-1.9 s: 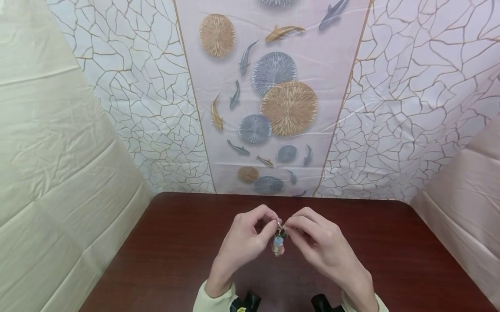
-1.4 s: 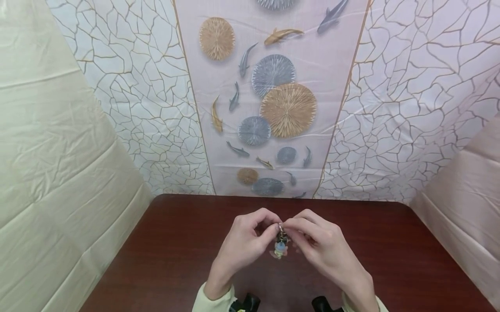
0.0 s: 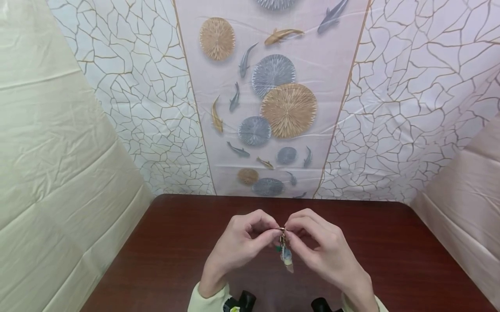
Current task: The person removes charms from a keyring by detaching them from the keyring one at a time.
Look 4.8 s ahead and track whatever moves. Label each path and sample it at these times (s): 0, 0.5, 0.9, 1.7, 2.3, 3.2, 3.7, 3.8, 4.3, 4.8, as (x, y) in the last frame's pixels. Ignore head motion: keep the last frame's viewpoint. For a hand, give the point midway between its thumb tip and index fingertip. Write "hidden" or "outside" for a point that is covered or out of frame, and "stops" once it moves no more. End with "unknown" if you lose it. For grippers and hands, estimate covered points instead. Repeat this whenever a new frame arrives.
keyring with keys and green charm: (280, 244) (279, 245) (279, 244) (283, 253) (278, 237) (279, 231) (277, 227) (276, 228) (282, 235) (284, 240)
pastel figure charm with gold clasp: (287, 256) (284, 259) (279, 258) (286, 269) (280, 246) (289, 247) (283, 244) (281, 243) (289, 250) (298, 252)
left hand: (284, 232) (286, 232) (285, 232) (290, 237) (283, 222) (285, 220) (281, 215) (282, 217) (285, 225) (291, 224)
right hand: (290, 232) (291, 234) (291, 236) (298, 249) (295, 222) (289, 224) (289, 221) (290, 222) (295, 232) (303, 235)

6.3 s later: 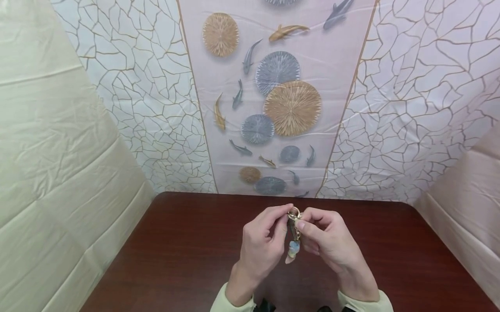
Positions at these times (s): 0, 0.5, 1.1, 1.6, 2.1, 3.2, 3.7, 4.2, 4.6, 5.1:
keyring with keys and green charm: (291, 225) (286, 226) (288, 237) (287, 234) (285, 236) (294, 235) (288, 235) (285, 235) (285, 232) (271, 229)
pastel figure charm with gold clasp: (294, 247) (292, 247) (295, 250) (290, 245) (292, 252) (305, 256) (302, 252) (299, 253) (301, 253) (294, 260)
left hand: (294, 209) (290, 209) (295, 228) (295, 230) (293, 230) (297, 226) (295, 219) (291, 218) (290, 216) (275, 207)
right hand: (304, 229) (299, 227) (300, 228) (298, 228) (299, 236) (306, 234) (301, 231) (298, 234) (299, 234) (297, 241)

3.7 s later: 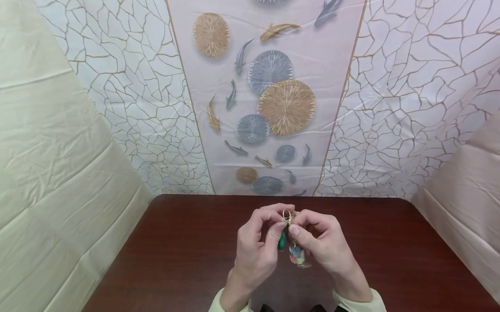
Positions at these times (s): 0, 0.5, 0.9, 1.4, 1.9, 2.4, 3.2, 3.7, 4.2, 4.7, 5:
keyring with keys and green charm: (283, 236) (280, 236) (280, 233) (266, 230) (261, 228) (258, 234) (253, 232) (256, 235) (257, 237) (260, 234) (257, 231)
pastel figure charm with gold clasp: (297, 252) (294, 254) (298, 253) (282, 256) (292, 254) (300, 273) (306, 244) (342, 254) (346, 260) stops
left hand: (289, 220) (285, 219) (285, 217) (269, 208) (266, 208) (265, 212) (261, 209) (261, 214) (263, 217) (263, 213) (264, 212)
right hand: (296, 231) (293, 234) (294, 235) (292, 242) (307, 237) (320, 248) (350, 244) (363, 245) (364, 250) (368, 248) (360, 234)

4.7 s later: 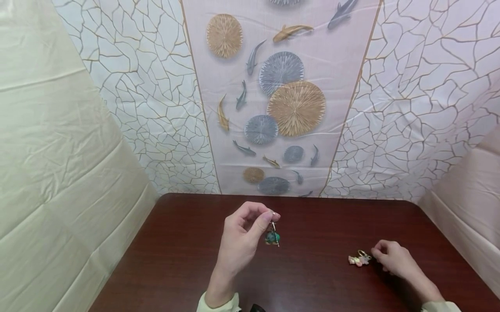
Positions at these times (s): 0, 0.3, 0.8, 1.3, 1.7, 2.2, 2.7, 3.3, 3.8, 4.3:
keyring with keys and green charm: (273, 234) (269, 231) (276, 234) (278, 235) (276, 235) (281, 235) (280, 231) (286, 232) (288, 225) (285, 232)
left hand: (275, 214) (276, 213) (280, 216) (283, 218) (283, 218) (285, 218) (284, 218) (287, 220) stops
right hand: (375, 250) (368, 236) (352, 228) (330, 228) (319, 232) (296, 235) (290, 237) (300, 231) (296, 229) (292, 233)

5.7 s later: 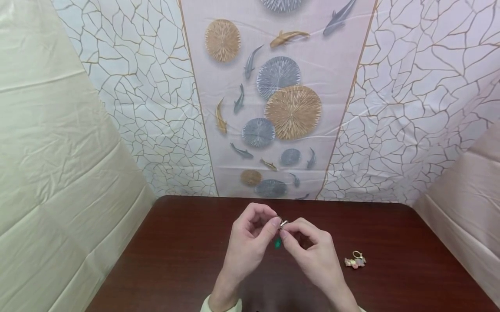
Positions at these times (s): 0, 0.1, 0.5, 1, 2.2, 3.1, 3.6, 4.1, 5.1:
keyring with keys and green charm: (280, 233) (280, 237) (285, 235) (285, 236) (285, 244) (282, 259) (287, 259) (290, 257) (297, 247)
left hand: (283, 218) (285, 220) (287, 221) (287, 221) (290, 229) (286, 247) (288, 247) (293, 247) (300, 245)
right hand: (285, 232) (286, 232) (290, 234) (290, 235) (290, 246) (292, 256) (297, 254) (298, 254) (306, 242)

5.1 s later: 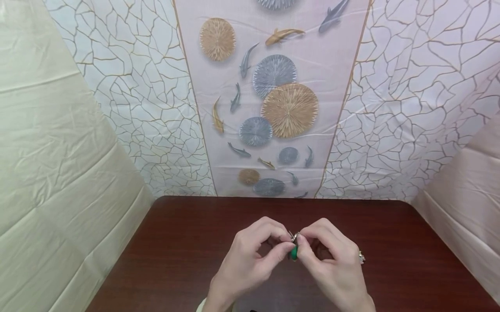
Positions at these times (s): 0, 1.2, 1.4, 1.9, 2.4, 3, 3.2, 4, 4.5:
keyring with keys and green charm: (294, 246) (294, 246) (297, 247) (289, 265) stops
left hand: (296, 244) (294, 242) (296, 241) (292, 247) (288, 254) (282, 251) (281, 247) (293, 246) (284, 251)
right hand: (303, 241) (299, 242) (300, 242) (297, 255) (293, 259) stops

